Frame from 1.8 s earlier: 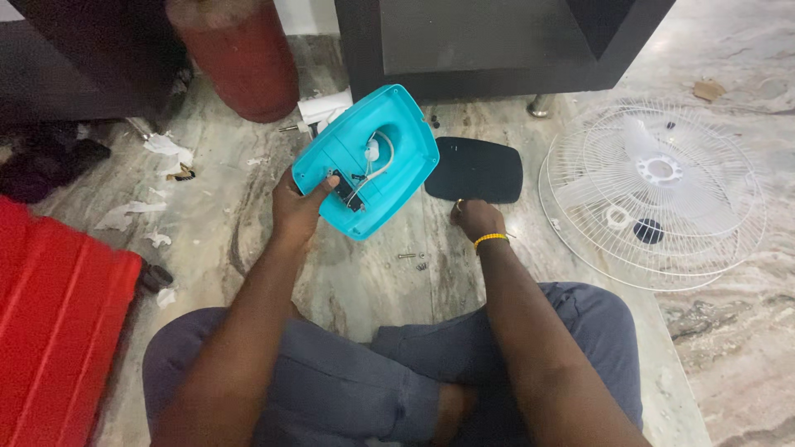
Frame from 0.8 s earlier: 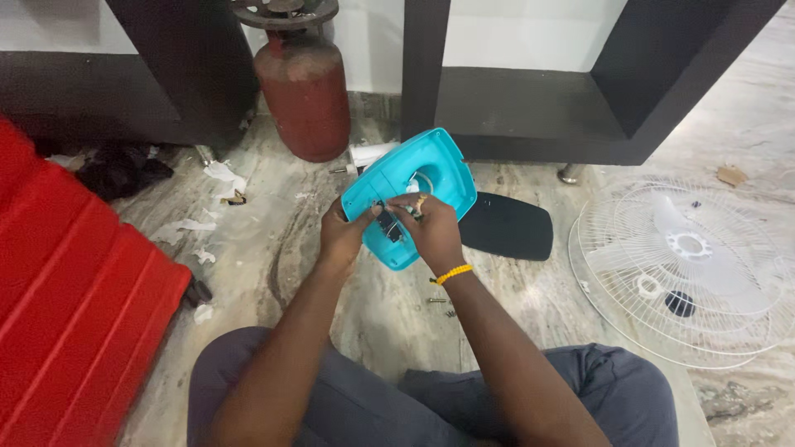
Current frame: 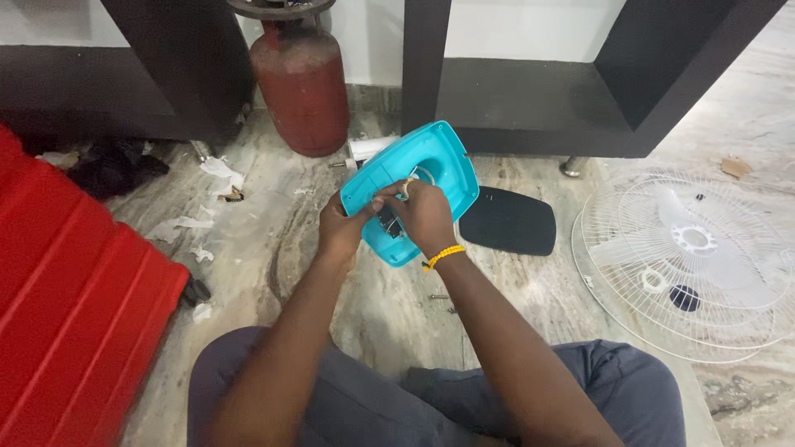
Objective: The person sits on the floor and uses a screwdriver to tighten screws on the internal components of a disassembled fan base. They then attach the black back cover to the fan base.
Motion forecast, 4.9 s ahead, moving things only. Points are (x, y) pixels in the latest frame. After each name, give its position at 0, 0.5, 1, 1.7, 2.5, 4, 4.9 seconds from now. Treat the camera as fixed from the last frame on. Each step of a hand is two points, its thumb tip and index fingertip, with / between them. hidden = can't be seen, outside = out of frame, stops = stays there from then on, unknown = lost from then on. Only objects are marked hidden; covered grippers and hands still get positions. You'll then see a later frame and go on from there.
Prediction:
right hand: (385, 199)/(384, 195) (384, 197)/(385, 196) (382, 193)/(385, 193) (376, 199)/(378, 198) (378, 203)/(381, 199) (413, 194)/(399, 168) (410, 219)/(415, 202)

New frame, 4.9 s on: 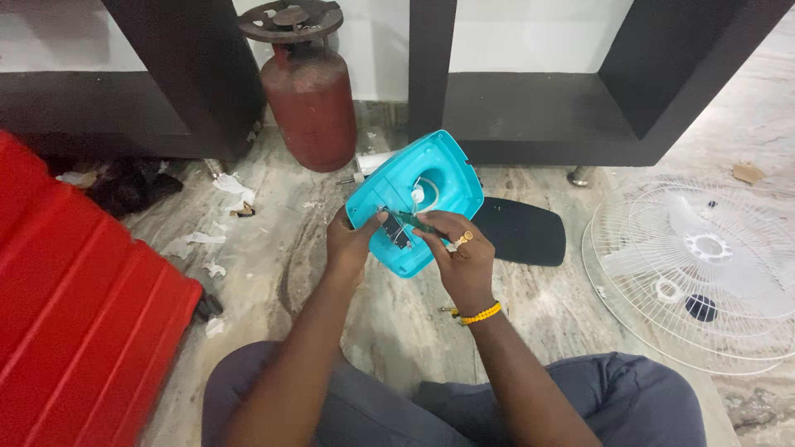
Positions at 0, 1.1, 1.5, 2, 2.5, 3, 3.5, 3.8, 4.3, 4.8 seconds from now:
right hand: (418, 235)/(423, 219) (415, 238)/(418, 220) (411, 239)/(410, 223) (410, 243)/(407, 224) (413, 242)/(411, 228) (411, 244)/(409, 230) stops

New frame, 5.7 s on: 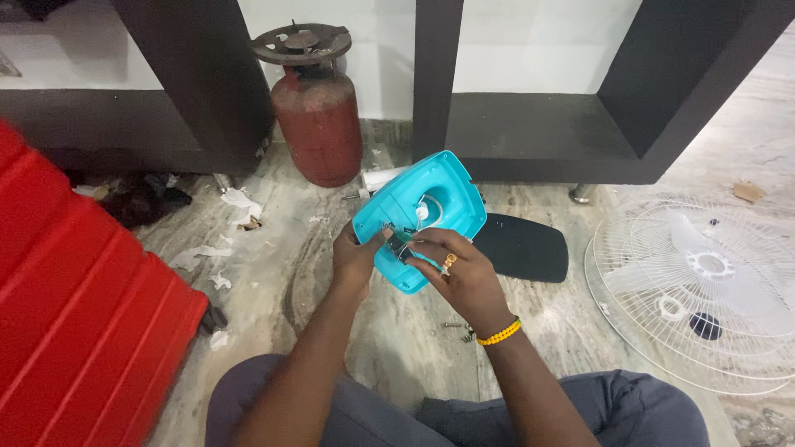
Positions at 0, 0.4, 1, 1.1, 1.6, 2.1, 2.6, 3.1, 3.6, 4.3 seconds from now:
right hand: (412, 269)/(410, 248) (415, 265)/(415, 244) (417, 262)/(415, 243) (417, 259)/(417, 240) (420, 257)/(417, 243) (419, 257)/(416, 243) (422, 255)/(423, 239) (424, 252)/(429, 237) (434, 244)/(423, 227) (433, 246)/(414, 225)

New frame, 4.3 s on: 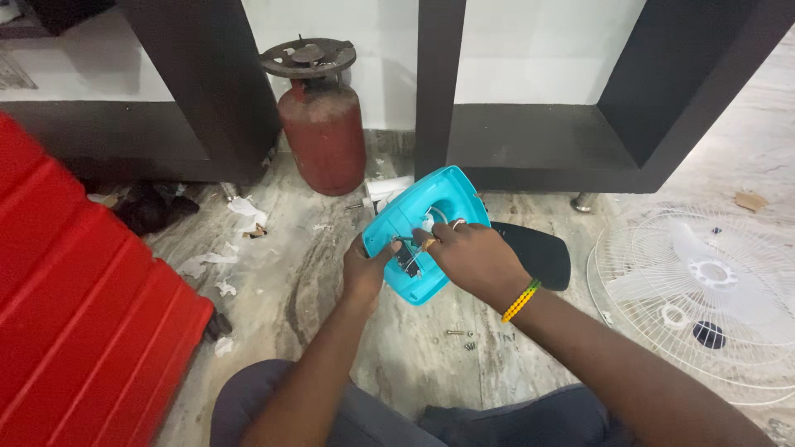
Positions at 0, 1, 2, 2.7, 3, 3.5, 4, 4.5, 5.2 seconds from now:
green-handled screwdriver: (411, 241) (415, 247) (410, 244) (410, 241) (410, 243) (411, 247) (421, 250) (505, 239) (502, 312)
right hand: (439, 253)/(420, 232) (440, 256)/(429, 236) (417, 249)/(441, 258) (438, 255)/(421, 242) (433, 261)/(419, 243) (415, 253)/(431, 259) (427, 240)/(433, 252) (508, 232)/(489, 232) (500, 306)/(503, 308)

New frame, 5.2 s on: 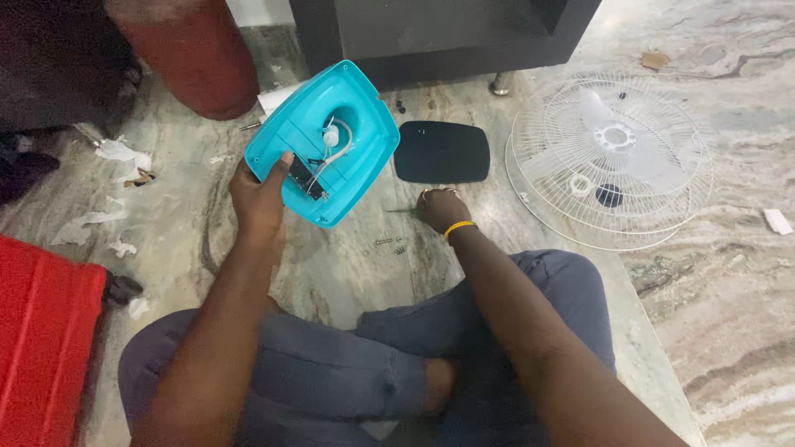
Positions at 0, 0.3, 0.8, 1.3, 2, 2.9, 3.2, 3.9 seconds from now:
turquoise fan base: (323, 144) (324, 144) (323, 145) (311, 142) (293, 115) (302, 118) stops
green-handled screwdriver: (411, 211) (400, 201) (395, 210) stops
left hand: (288, 158)/(277, 144) (288, 156)/(277, 146) (288, 158)/(277, 146) (272, 151)/(265, 147) (270, 157)/(253, 135) (275, 156)/(259, 138) (281, 160)/(258, 135) (296, 170)/(257, 132)
right hand: (422, 206)/(425, 208) (417, 204)/(413, 193) (436, 198)/(434, 195) (422, 182)/(421, 180) (321, 169)/(310, 159) (305, 181)/(310, 176) (308, 179)/(309, 172) (312, 175)/(317, 173)

